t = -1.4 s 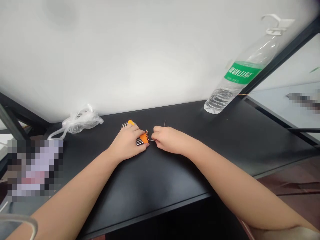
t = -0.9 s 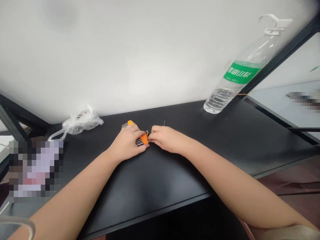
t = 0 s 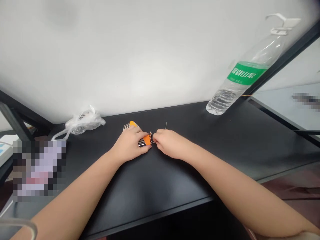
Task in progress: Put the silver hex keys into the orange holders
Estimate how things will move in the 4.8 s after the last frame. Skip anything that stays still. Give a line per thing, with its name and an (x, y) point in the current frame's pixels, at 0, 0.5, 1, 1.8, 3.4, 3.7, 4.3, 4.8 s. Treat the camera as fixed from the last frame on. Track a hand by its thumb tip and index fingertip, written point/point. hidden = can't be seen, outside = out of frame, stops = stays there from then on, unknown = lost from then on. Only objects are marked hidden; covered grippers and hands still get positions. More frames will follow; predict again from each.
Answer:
bunch of silver hex keys: (142, 143) (142, 144) (142, 144) (149, 137) (144, 142) stops
right hand: (159, 143)/(159, 146) (159, 143)/(156, 147) (161, 145)/(154, 144) (172, 138)/(170, 141) (162, 152)/(163, 158) (164, 141)/(162, 143) (165, 142)/(164, 146) (162, 141)/(162, 145)

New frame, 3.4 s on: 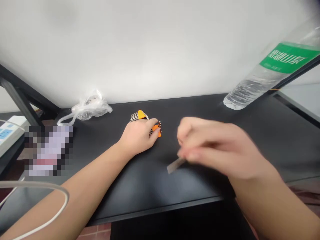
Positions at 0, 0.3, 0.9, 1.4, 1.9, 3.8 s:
bunch of silver hex keys: (153, 132) (152, 134) (151, 133) (151, 133) (152, 132) (156, 138)
left hand: (158, 131)/(158, 124) (160, 138)/(157, 127) (160, 137)/(156, 131) (160, 138)/(155, 132) (162, 139)/(157, 133) (160, 130)/(158, 131)
right hand: (180, 144)/(179, 150) (175, 132)/(173, 134) (176, 133)/(174, 137) (172, 133)/(172, 137) (172, 132)/(176, 136) (164, 180)/(154, 174)

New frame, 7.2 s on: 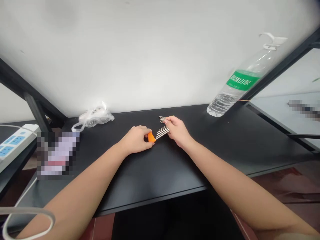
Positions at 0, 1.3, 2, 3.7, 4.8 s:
orange hex key holder: (151, 137) (156, 137) (151, 131) (146, 121) (146, 121)
bunch of silver hex keys: (163, 131) (167, 135) (164, 135) (159, 138) (159, 135)
left hand: (153, 143)/(151, 140) (158, 142)/(154, 136) (153, 135)/(149, 130) (150, 127)/(146, 120) (150, 125)/(146, 117)
right hand: (164, 120)/(164, 125) (174, 137)/(171, 136) (172, 139)/(173, 140) (166, 146)/(165, 150) (163, 137)/(160, 137)

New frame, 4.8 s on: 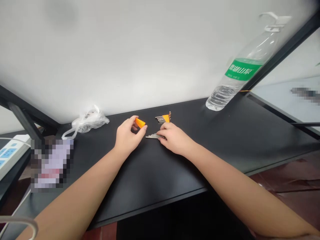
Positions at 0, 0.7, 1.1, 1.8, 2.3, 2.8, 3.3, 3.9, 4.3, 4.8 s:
orange hex key holder: (166, 118) (166, 118) (166, 118) (166, 118) (166, 118) (166, 118) (166, 118) (165, 121) (163, 127) (161, 126)
orange hex key holder: (141, 123) (140, 123) (141, 123) (141, 130) (140, 126) (140, 126) (140, 126) (140, 126) hidden hidden
bunch of silver hex keys: (155, 136) (155, 139) (155, 139) (156, 140) (161, 141) (161, 142) (158, 142) stops
bunch of silver hex keys: (161, 119) (161, 119) (161, 119) (161, 119) (161, 119) (161, 119) (161, 119) (160, 122) (158, 130) (157, 129)
left hand: (145, 127)/(141, 119) (145, 127)/(141, 119) (146, 128)/(141, 120) (147, 133)/(145, 120) (157, 144)/(160, 142) (158, 142)/(160, 141) (157, 143)/(156, 141) (155, 141)/(155, 139) (161, 133)/(160, 128) (160, 129)/(158, 129)
right hand: (160, 137)/(157, 138) (160, 141)/(157, 139) (162, 141)/(160, 141) (171, 139)/(165, 143) (169, 138)/(165, 141) (168, 138)/(163, 142) (173, 128)/(169, 127) (167, 120)/(167, 119) (165, 123)/(165, 125) (164, 127)/(166, 129)

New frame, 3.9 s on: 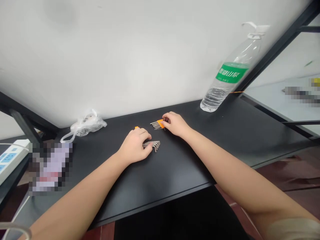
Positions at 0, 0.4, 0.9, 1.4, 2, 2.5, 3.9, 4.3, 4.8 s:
orange hex key holder: (161, 123) (158, 129) (157, 128) (158, 128) (158, 128) (157, 126) (155, 128) stops
bunch of silver hex keys: (156, 125) (154, 132) (153, 131) hidden hidden hidden (159, 126) (158, 124) (160, 126)
left hand: (151, 143)/(151, 141) (157, 136)/(156, 130) (156, 131)/(154, 131) (158, 131)/(153, 134) (158, 130)/(156, 132) (158, 129)/(155, 133) (158, 132)/(155, 129) (156, 131)/(155, 126) (157, 132)/(157, 128)
right hand: (163, 122)/(162, 121) (161, 125)/(161, 127) (160, 129)/(162, 131) (162, 128)/(164, 131) (161, 127)/(160, 127) (162, 125)/(161, 127) (162, 125)/(160, 127) (160, 127)/(157, 122) (161, 129)/(158, 127)

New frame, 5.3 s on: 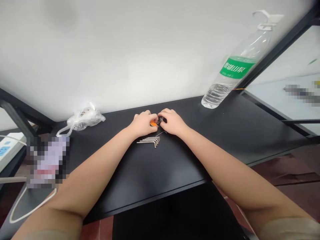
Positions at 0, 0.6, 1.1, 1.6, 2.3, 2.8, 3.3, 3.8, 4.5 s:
left hand: (155, 127)/(156, 124) (156, 127)/(155, 124) (156, 127)/(155, 124) (156, 127)/(155, 124) (154, 129)/(155, 126) (156, 129)/(154, 127) (156, 130)/(153, 128) (157, 130)/(156, 130) (156, 131)/(153, 132)

